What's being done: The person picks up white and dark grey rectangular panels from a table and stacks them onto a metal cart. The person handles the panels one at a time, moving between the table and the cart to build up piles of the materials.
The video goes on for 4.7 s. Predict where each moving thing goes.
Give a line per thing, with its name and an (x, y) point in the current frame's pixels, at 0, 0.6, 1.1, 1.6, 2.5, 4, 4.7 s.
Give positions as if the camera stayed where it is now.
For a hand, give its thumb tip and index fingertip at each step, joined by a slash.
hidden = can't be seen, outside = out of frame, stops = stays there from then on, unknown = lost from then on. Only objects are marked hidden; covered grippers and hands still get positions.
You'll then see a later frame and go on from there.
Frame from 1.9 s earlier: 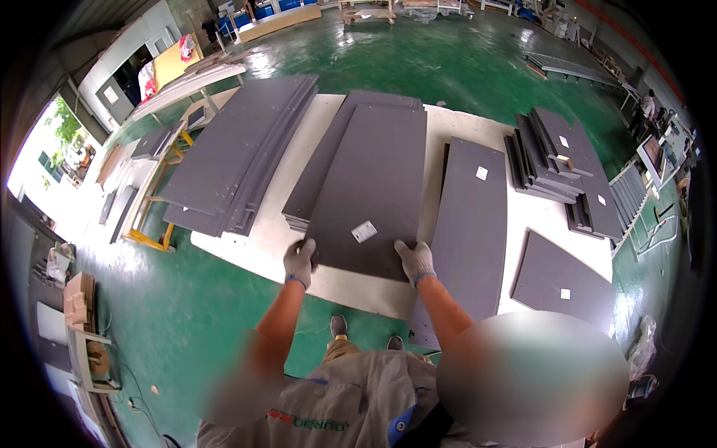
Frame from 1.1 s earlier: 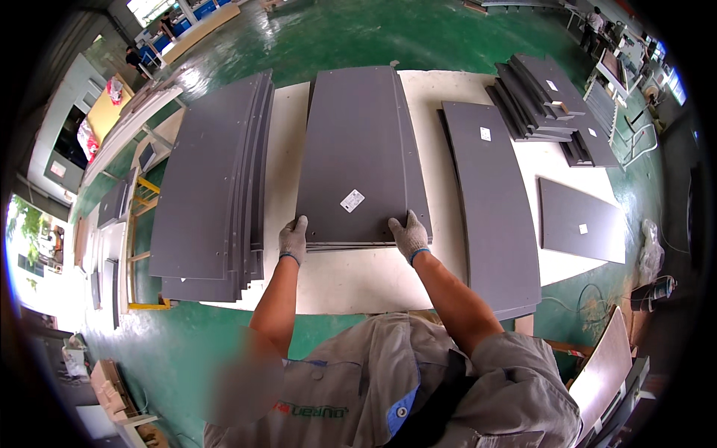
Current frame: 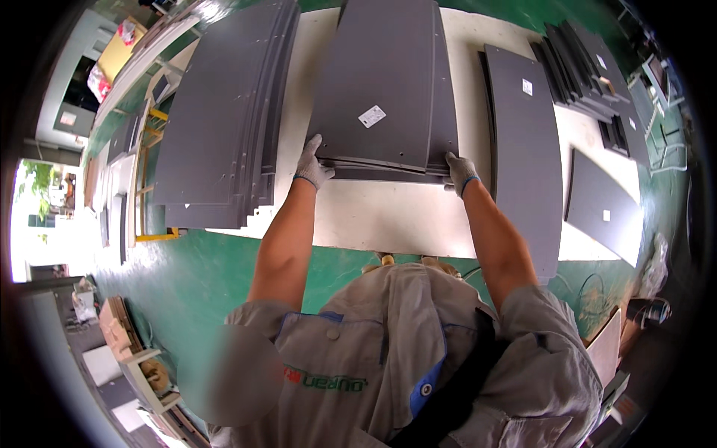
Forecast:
left hand: (317, 135)/(320, 140) (350, 305)/(350, 305) (345, 358)/(347, 359) (276, 362)/(280, 361) (211, 342)/(215, 342) (173, 326)/(176, 326) (134, 316)/(134, 317)
right hand: (446, 152)/(446, 161) (422, 192)/(431, 187) (336, 258)/(348, 236) (316, 300)/(328, 293) (210, 333)/(217, 333) (138, 275)/(143, 271) (116, 277)/(119, 276)

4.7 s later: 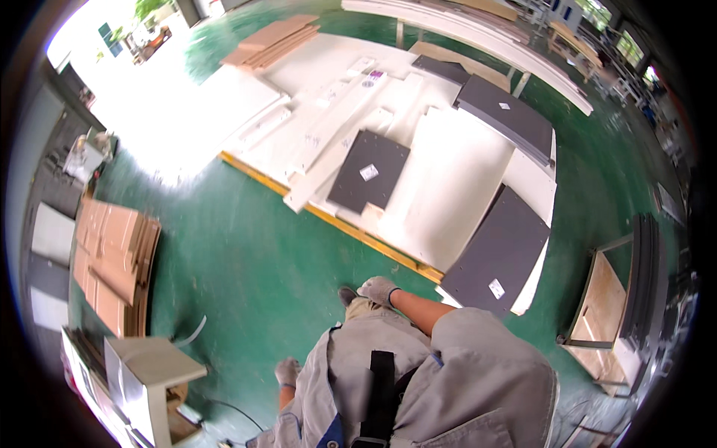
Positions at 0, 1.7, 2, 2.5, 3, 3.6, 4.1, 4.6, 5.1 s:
small notched dark grey panel with label: (370, 171) (373, 177) (374, 176) (370, 166) (362, 178) (343, 146) (340, 146) (332, 158) (332, 158)
large dark grey panel with label: (505, 112) (505, 112) (505, 112) hidden hidden (506, 115) (480, 114) (452, 141) (443, 186)
left hand: (297, 362)/(294, 363) (249, 224)/(248, 230) (269, 204)/(269, 210) (336, 202)/(346, 187) (333, 209)/(346, 196) (355, 150)/(352, 130) (363, 143)/(358, 125) (389, 137)/(394, 141) (377, 213)/(375, 212)
right hand: (358, 291)/(367, 295) (358, 209)/(354, 221) (361, 211)/(357, 222) (389, 194)/(398, 203) (388, 161)/(417, 167) (473, 114)/(471, 123) (449, 126)/(451, 131) (446, 197)/(444, 197) (458, 238)/(457, 247)

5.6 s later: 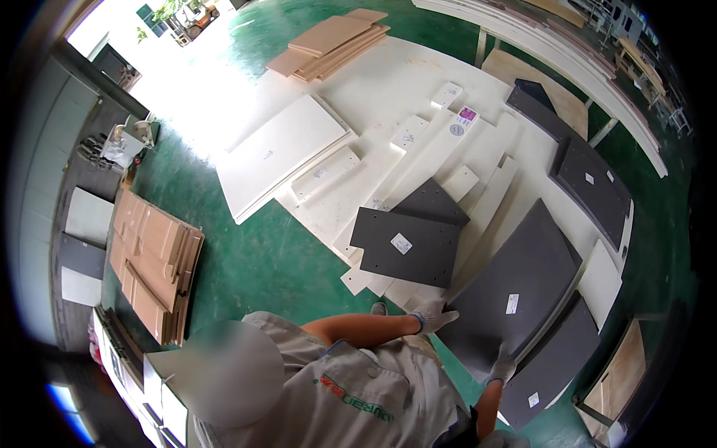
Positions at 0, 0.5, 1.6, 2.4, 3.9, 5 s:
large dark grey panel with label: (513, 293) (375, 223) (247, 158) (410, 258) (530, 284) (529, 282)
medium dark grey panel with holes: (594, 188) (594, 188) (594, 188) (594, 188) (594, 188) (584, 216)
left hand: (454, 314)/(442, 311) (317, 266)/(323, 267) (228, 196)/(232, 198) (341, 267)/(358, 257) (451, 307)/(446, 308) (449, 304)/(441, 310)
right hand: (505, 342)/(505, 350) (434, 246)/(443, 251) (268, 198)/(273, 204) (412, 299)/(409, 293) (573, 269)/(577, 268) (592, 259)/(589, 258)

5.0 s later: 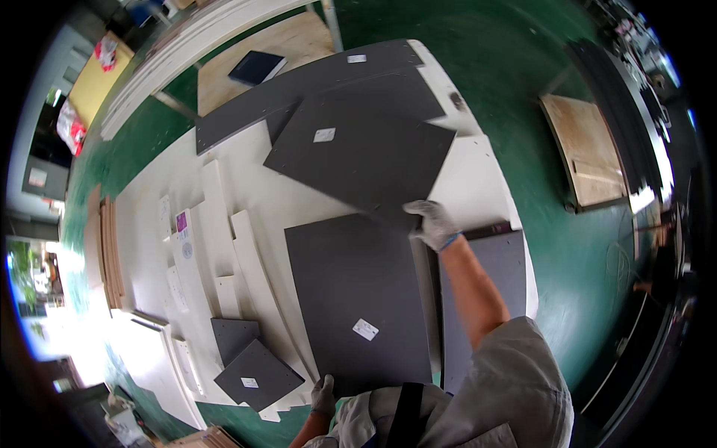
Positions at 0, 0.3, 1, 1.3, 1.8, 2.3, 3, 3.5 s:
small notched dark grey panel with label: (258, 376) (258, 376) (258, 376) (258, 376) (259, 368) (259, 338) (374, 346) (370, 344)
small dark grey panel: (233, 337) (233, 337) (233, 337) (233, 337) (233, 337) (229, 337) (371, 361) (347, 351)
medium dark grey panel with holes: (358, 155) (390, 221) (487, 323) stops
narrow white strip panel: (227, 298) (227, 298) (227, 298) (227, 298) (227, 298) (227, 298) (246, 358) (234, 349)
left hand: (327, 375)/(333, 375) (328, 366)/(332, 367) (338, 377)/(340, 375) (315, 401)/(319, 398) (235, 376)/(215, 366) (253, 373)/(245, 367) (275, 403)/(253, 393) (277, 410)/(263, 399)
right hand: (409, 197)/(406, 197) (436, 286)/(434, 275) (483, 383)/(479, 392) (425, 397)/(433, 402) (305, 397)/(311, 394) (278, 362)/(287, 353) (384, 372)/(396, 359) (297, 367)/(312, 344)

